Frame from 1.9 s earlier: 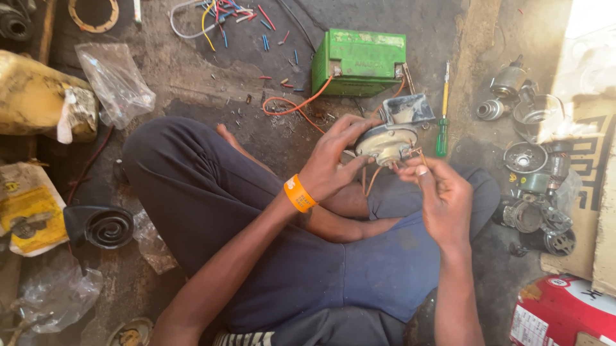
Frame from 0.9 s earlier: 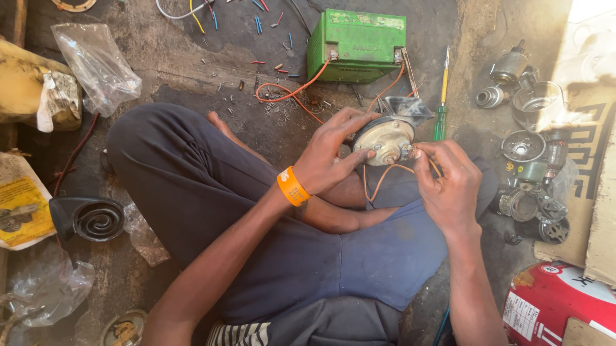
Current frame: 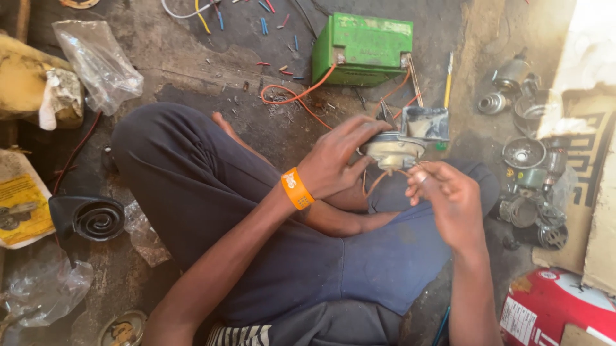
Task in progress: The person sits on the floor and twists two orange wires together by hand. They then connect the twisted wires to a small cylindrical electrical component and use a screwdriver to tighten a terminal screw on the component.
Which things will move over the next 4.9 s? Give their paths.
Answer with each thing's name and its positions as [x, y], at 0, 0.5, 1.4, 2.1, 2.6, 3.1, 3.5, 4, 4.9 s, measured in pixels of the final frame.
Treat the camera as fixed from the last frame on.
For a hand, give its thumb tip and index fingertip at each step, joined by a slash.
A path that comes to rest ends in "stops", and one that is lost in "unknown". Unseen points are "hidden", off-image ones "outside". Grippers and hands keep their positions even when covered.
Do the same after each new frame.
round metal horn with black trumpet: [396, 147] [387, 158] [380, 166] [383, 167] [388, 172] [390, 171] [388, 174] [388, 181] [388, 182]
long orange wire: [383, 175] [387, 196] [388, 200] hidden hidden hidden hidden hidden [386, 214]
left hand: [370, 161]/[389, 126] [374, 158]/[378, 133] [368, 146]/[377, 152] [374, 152]/[386, 140] [379, 159]/[389, 154] [379, 163]/[389, 138] [381, 168]/[391, 138] [377, 159]/[393, 158] [375, 158]/[385, 168]
right hand: [418, 174]/[411, 168] [425, 166]/[432, 144] [435, 174]/[421, 160] [422, 182]/[421, 164] [425, 182]/[429, 168] [436, 184]/[422, 179] [429, 187]/[424, 181] [431, 197]/[428, 188] [419, 188]/[423, 173]

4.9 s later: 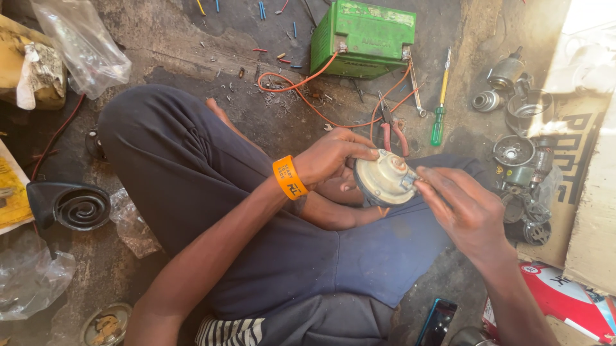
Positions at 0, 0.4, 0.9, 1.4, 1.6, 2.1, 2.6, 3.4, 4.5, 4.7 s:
round metal horn with black trumpet: [385, 178] [391, 176] [395, 169] [411, 175] [411, 172] [369, 188] [350, 204] [404, 184] [403, 172] [406, 178]
long orange wire: [383, 210] [403, 211] [397, 207] [390, 204] [387, 204] [341, 192] [365, 142] [357, 132] [357, 130] [390, 220]
left hand: [373, 153]/[382, 164] [373, 155]/[379, 170] [372, 178]/[387, 143] [384, 166]/[398, 151] [383, 164]/[387, 140] [387, 150]/[389, 164] [346, 231]/[382, 179] [384, 212]/[407, 174] [377, 199]/[409, 160] [389, 200]/[414, 171]
right hand: [417, 185]/[423, 170] [425, 176]/[426, 160] [426, 202]/[418, 189] [429, 215]/[423, 211] [429, 217]/[424, 223] [402, 204]/[393, 218] [388, 212]/[378, 227] [416, 220]/[382, 231] [418, 208]/[419, 199] [417, 210]/[403, 215]

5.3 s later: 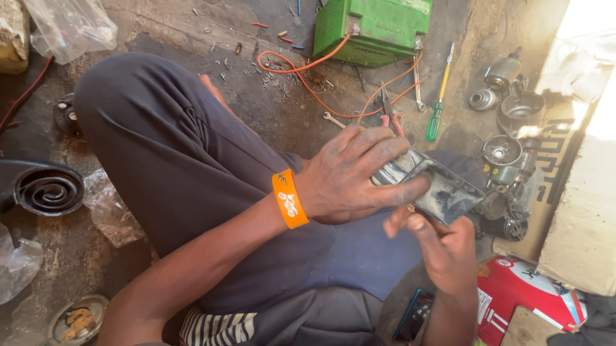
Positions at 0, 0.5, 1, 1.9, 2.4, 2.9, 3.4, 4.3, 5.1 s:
round metal horn with black trumpet: [412, 179] [404, 154] [369, 113] [363, 144] [348, 140] [338, 136] outside outside outside
long orange wire: [366, 108] [419, 199] [344, 159] [392, 181] [382, 169] [368, 169] [371, 92] stops
short orange wire: hidden hidden [406, 149] [383, 142] [359, 141] [348, 128] outside outside outside
left hand: [399, 201]/[422, 184] [392, 179]/[411, 116] [379, 139]/[366, 74] [377, 134]/[379, 125] [365, 118]/[361, 124] [353, 108]/[351, 122] outside [404, 2]/outside [402, 9]/outside
right hand: [415, 220]/[402, 219] [441, 180]/[438, 143] [409, 165]/[397, 153] [392, 125]/[395, 114] [384, 126]/[371, 115] [367, 137]/[365, 123] [408, 124]/[395, 116] [378, 119]/[363, 117] [391, 119]/[377, 114]

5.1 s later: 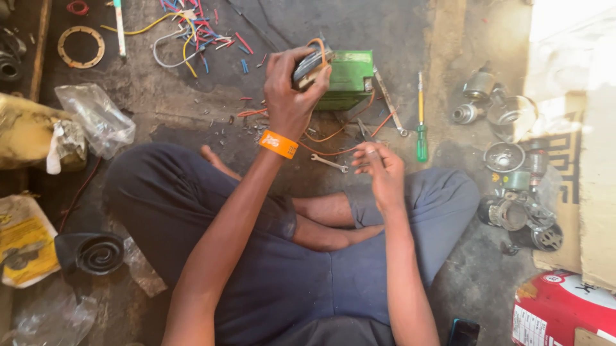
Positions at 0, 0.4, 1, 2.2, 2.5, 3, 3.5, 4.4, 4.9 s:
round metal horn with black trumpet: [311, 67] [309, 70] [306, 71] [310, 73] [308, 74] [313, 75] [317, 74] [316, 77] [308, 81]
long orange wire: [327, 137] [324, 142] [322, 141] [328, 140] [326, 140] [327, 136] [333, 130] [338, 125] [357, 125]
short orange wire: [321, 45] [318, 46] [320, 50] [322, 54] [322, 53] [325, 54] [328, 54] [325, 63] [309, 66]
yellow screwdriver with green handle: [421, 117] [422, 120] [426, 122] [359, 140] [359, 137] [361, 138] [364, 136] [369, 134] [362, 138]
left hand: [328, 72]/[311, 54] [323, 69]/[307, 53] [326, 76]/[306, 62] [328, 78]/[305, 69] [327, 78]/[304, 69] [327, 77]/[306, 66] [331, 79]/[318, 66] [326, 84]/[313, 72] [316, 81]/[300, 74]
right hand: [371, 150]/[360, 149] [408, 137]/[429, 117] [422, 140]/[431, 124] [364, 162]/[373, 147] [366, 162]/[375, 146] [365, 162]/[374, 146] [368, 164]/[373, 144] [371, 164]/[374, 145] [359, 172]/[366, 150]

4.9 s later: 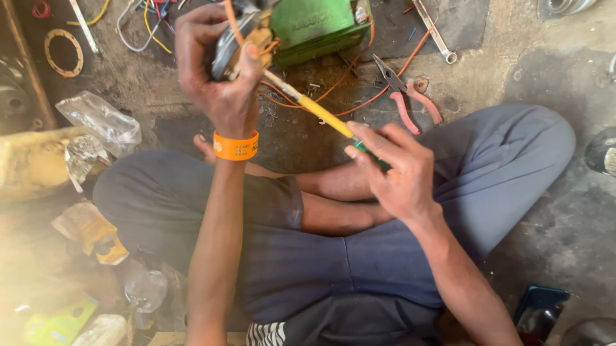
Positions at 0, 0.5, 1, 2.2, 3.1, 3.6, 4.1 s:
round metal horn with black trumpet: [241, 46] [247, 33] [247, 36] [242, 29] [244, 30] [245, 25] [250, 24]
long orange wire: [337, 84] [346, 72] [328, 92] [337, 74] [335, 70] [333, 68] [320, 66]
short orange wire: [233, 21] [224, 12] [233, 18] [222, 12] [223, 14] [228, 7] [235, 6]
yellow screwdriver with green handle: [329, 119] [322, 114] [333, 116] [322, 114] [322, 114] [327, 108] [337, 105]
left hand: [251, 42]/[228, 39] [253, 33]/[227, 37] [258, 39]/[234, 36] [253, 33]/[222, 18] [250, 30]/[225, 21] [254, 27]/[237, 7] [255, 29]/[243, 6]
right hand: [351, 149]/[354, 120] [348, 148]/[350, 118] [355, 149]/[358, 121] [344, 147]/[346, 114] [347, 147]/[348, 115] [351, 140]/[352, 107] [361, 136]/[361, 103]

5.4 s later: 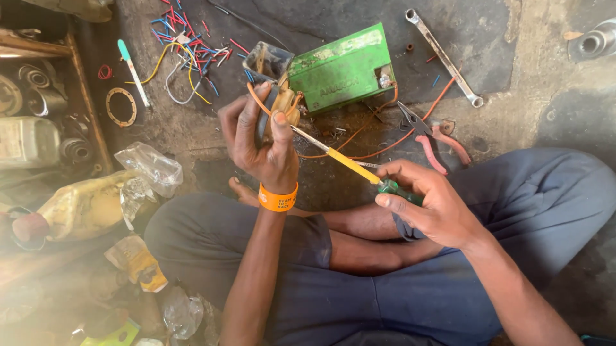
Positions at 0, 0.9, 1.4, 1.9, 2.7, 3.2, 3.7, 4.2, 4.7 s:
round metal horn with black trumpet: [275, 103] [277, 98] [270, 103] [273, 120] [276, 107] [278, 107] [278, 107] [280, 106] [283, 110]
long orange wire: [361, 130] [356, 133] [351, 138] [348, 160] [343, 149] [346, 149] [318, 163] [321, 160] [324, 165]
short orange wire: [259, 100] [260, 100] [249, 102] [257, 115] [260, 106] [263, 106] [268, 101] stops
yellow screwdriver with green handle: [358, 169] [360, 161] [354, 167] [353, 177] [358, 162] [362, 170] [367, 158] [368, 161] [371, 162]
left hand: [282, 111]/[260, 87] [278, 112]/[265, 90] [272, 111]/[252, 87] [276, 125]/[258, 102] [277, 120]/[263, 96] [282, 119]/[268, 95] [288, 116]/[271, 89] [287, 114]/[271, 88] [289, 119]/[273, 92]
right hand: [381, 199]/[374, 179] [385, 185]/[384, 158] [384, 194]/[385, 167] [375, 201]/[375, 180] [383, 188]/[381, 167] [395, 181]/[371, 189] [392, 177]/[391, 160] [401, 180]/[384, 170] [395, 186]/[401, 170]

